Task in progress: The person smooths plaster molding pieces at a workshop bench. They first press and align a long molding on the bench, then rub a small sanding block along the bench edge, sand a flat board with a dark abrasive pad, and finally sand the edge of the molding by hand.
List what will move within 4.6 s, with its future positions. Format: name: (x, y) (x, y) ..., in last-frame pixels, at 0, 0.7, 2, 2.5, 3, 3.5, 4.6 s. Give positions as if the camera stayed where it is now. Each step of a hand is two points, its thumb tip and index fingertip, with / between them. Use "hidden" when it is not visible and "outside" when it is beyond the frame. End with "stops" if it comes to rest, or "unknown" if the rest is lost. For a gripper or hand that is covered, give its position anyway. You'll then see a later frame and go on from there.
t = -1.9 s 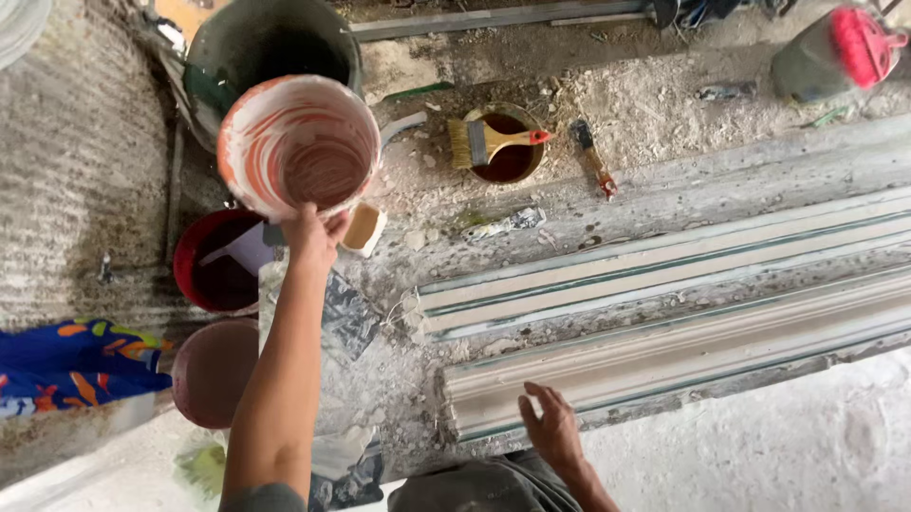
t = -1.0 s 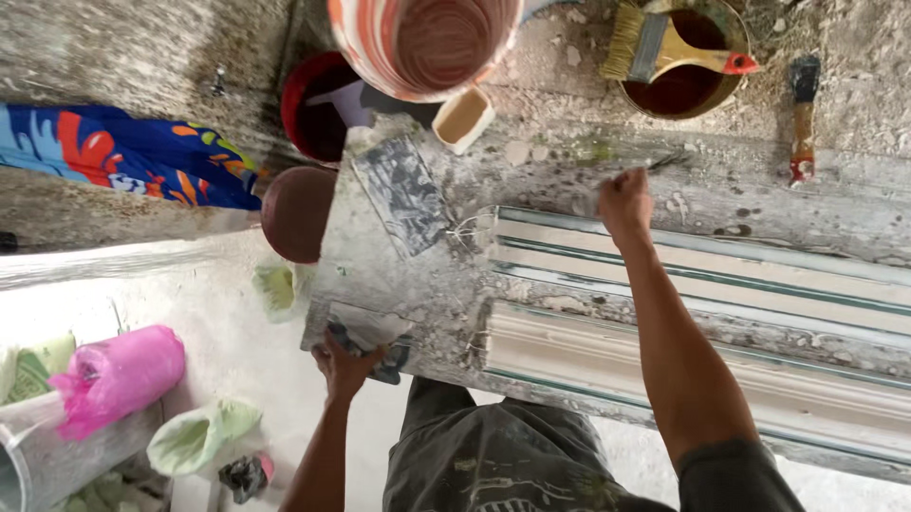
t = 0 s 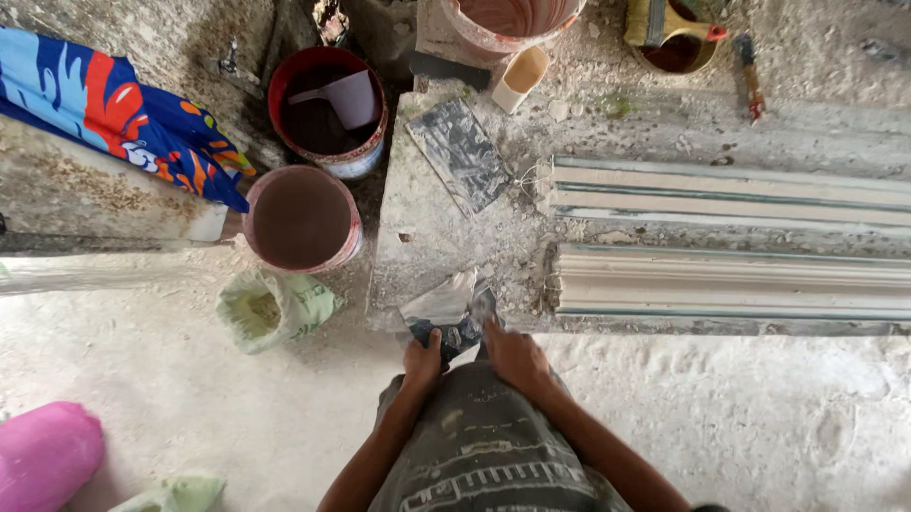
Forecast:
flat plaster-coated scraper plate: (448, 313) (454, 304) (461, 199) stops
plaster-crusted putty knife: (487, 316) (485, 313) (522, 261) (519, 271) (521, 264) (475, 303) (456, 339)
dark-bladed scraper with red wooden handle: (749, 77) (749, 77) (749, 77) (749, 77) (734, 105) (597, 246) (474, 311)
left hand: (436, 323)/(435, 338) (451, 310)/(456, 335) (435, 194)/(401, 202) (519, 256)/(517, 267) (524, 264)/(522, 268) (474, 293)/(480, 321) (464, 321)/(473, 341)
right hand: (488, 337)/(488, 317) (489, 343)/(491, 310) (521, 280)/(536, 248) (666, 158)/(674, 147) (704, 124)/(701, 138) (580, 269)/(596, 243) (469, 332)/(471, 315)

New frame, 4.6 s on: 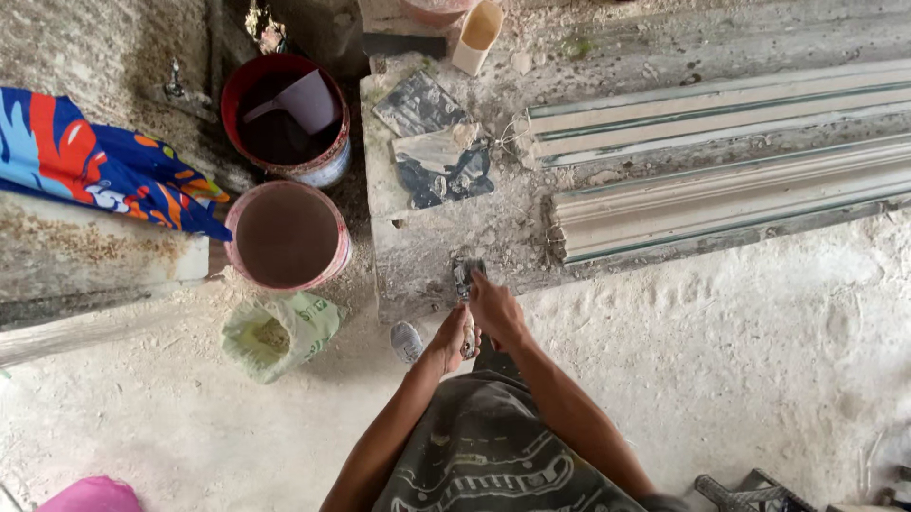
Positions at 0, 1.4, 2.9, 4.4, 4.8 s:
plaster-crusted putty knife: (465, 310) (467, 304) (463, 309) (437, 292) (430, 279)
dark-bladed scraper with red wooden handle: (477, 277) (469, 278) (470, 278) (478, 301) (471, 293)
left hand: (469, 291)/(482, 309) (469, 290)/(483, 304) (464, 283)/(475, 310) (438, 284)/(422, 300) (438, 266)/(416, 268)
right hand: (476, 300)/(475, 284) (463, 310)/(469, 281) (465, 291)/(469, 269) (492, 320)/(480, 297) (484, 312)/(463, 292)

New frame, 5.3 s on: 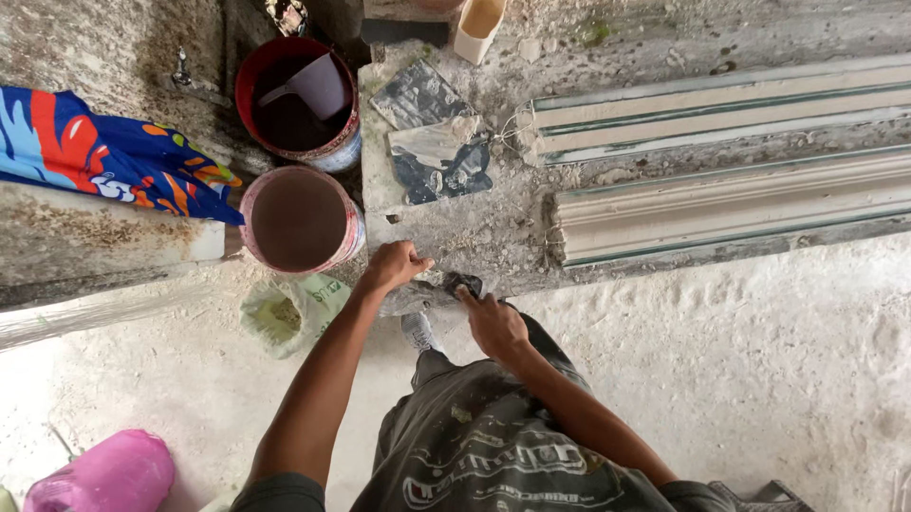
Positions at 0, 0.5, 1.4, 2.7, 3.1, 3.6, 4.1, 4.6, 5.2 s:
plaster-crusted putty knife: (430, 276) (432, 275) (445, 295) (445, 299) (447, 303) (446, 309) (443, 306) (442, 296) (437, 296)
dark-bladed scraper with red wooden handle: (463, 290) (468, 289) (456, 297) (467, 292) (488, 282) (467, 297) (457, 295) (457, 279) (447, 293)
left hand: (439, 262)/(417, 259) (441, 261)/(416, 260) (438, 317)/(430, 313) (445, 324)/(426, 302) (444, 320)/(437, 319) (440, 321)/(433, 332) (433, 305)/(434, 330) (430, 294)/(435, 312) (421, 297)/(435, 314)
right hand: (477, 322)/(467, 294) (467, 313)/(462, 280) (463, 308)/(471, 309) (469, 297)/(464, 286) (483, 284)/(490, 294) (467, 300)/(475, 306) (461, 303)/(474, 306) (463, 289)/(477, 288) (458, 291)/(463, 301)

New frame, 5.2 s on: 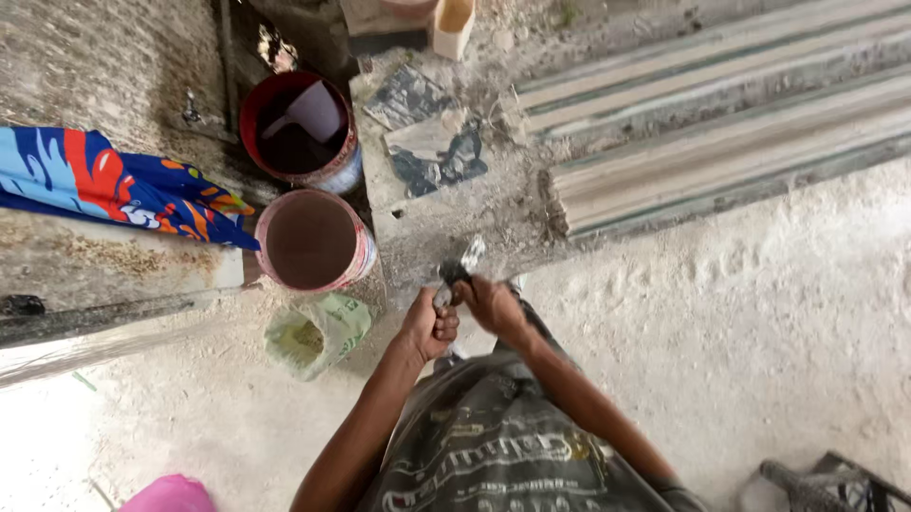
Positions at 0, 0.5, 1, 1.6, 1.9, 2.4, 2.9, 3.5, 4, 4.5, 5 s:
plaster-crusted putty knife: (450, 284) (453, 286) (458, 293) (455, 291) (457, 291) (459, 296) (463, 292) (481, 282) (465, 292) (471, 285) (470, 286)
dark-bladed scraper with red wooden handle: (458, 279) (462, 263) (455, 268) (465, 284) (481, 278) (477, 282) (491, 270) (513, 275) (498, 280) (500, 284) (497, 277)
left hand: (434, 287)/(450, 302) (438, 290)/(453, 310) (448, 299)/(459, 307) (445, 297)/(452, 310) (448, 301)/(457, 312) (448, 303)/(457, 322) (453, 296)/(468, 317) (471, 282)/(481, 302) (455, 290)/(462, 310) (462, 282)/(467, 300) (466, 281)/(469, 300)
right hand: (469, 275)/(475, 285) (472, 271)/(483, 266) (456, 279)/(473, 280) (489, 289)/(485, 273) (485, 287)/(494, 282) (482, 282)/(493, 282) (492, 280)/(503, 287) (514, 284)/(520, 293) (495, 289)/(506, 296) stops

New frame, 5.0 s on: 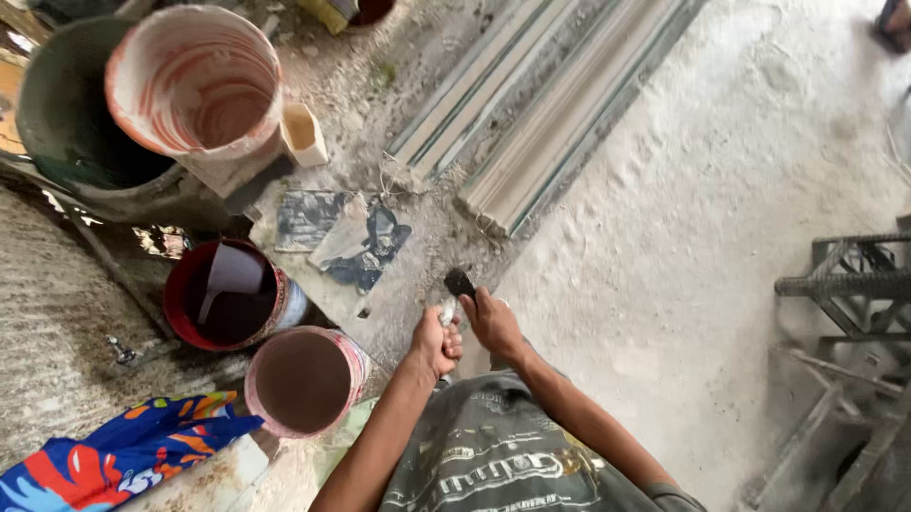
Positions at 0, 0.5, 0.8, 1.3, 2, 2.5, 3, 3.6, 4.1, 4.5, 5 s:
plaster-crusted putty knife: (448, 310) (445, 312) (451, 314) (452, 324) (455, 329) (452, 325) (442, 323) (424, 329) (426, 327) (428, 319) (431, 318)
dark-bladed scraper with red wooden handle: (463, 289) (457, 283) (469, 277) (467, 291) (467, 289) (468, 287) (474, 282) (444, 285) stops
left hand: (442, 309)/(455, 321) (440, 311)/(453, 325) (440, 318)/(456, 334) (440, 326)/(454, 344) (452, 341)/(448, 352) (450, 338)/(439, 348) (434, 336)/(442, 349) (418, 330)/(422, 346) (415, 321)/(424, 336) (417, 321)/(427, 337) (423, 321)/(434, 323)
right hand: (465, 297)/(480, 298) (467, 290)/(481, 294) (473, 289)/(480, 299) (469, 302)/(481, 303) (470, 299)/(481, 299) (472, 296)/(482, 295) (475, 293)/(489, 302) (451, 295)/(464, 294) stops

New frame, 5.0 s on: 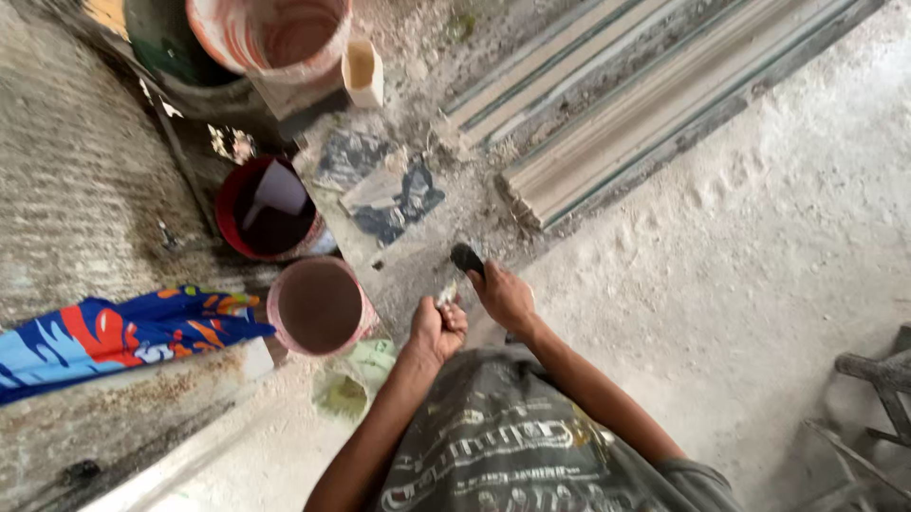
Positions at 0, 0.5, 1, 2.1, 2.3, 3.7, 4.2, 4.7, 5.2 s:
plaster-crusted putty knife: (450, 293) (450, 297) (450, 292) (460, 312) (469, 306) (500, 313) (501, 317) (493, 316) (500, 307)
dark-bladed scraper with red wooden handle: (471, 263) (474, 267) (478, 252) (473, 284) (500, 264) (504, 290) (506, 277) stops
left hand: (442, 294)/(451, 299) (432, 297)/(455, 314) (437, 299)/(446, 322) (463, 327)/(444, 323) (471, 331)/(455, 325) (515, 337)/(509, 338) (516, 326)/(508, 329) (517, 323)/(510, 323) (505, 324)/(497, 336)
right hand: (473, 272)/(488, 275) (478, 275)/(488, 279) (484, 260)/(486, 268) (488, 287)/(494, 285) (508, 278)/(499, 255) (502, 295)/(508, 282) (496, 293)/(504, 278) (487, 298)/(494, 281) (500, 294)/(507, 275)

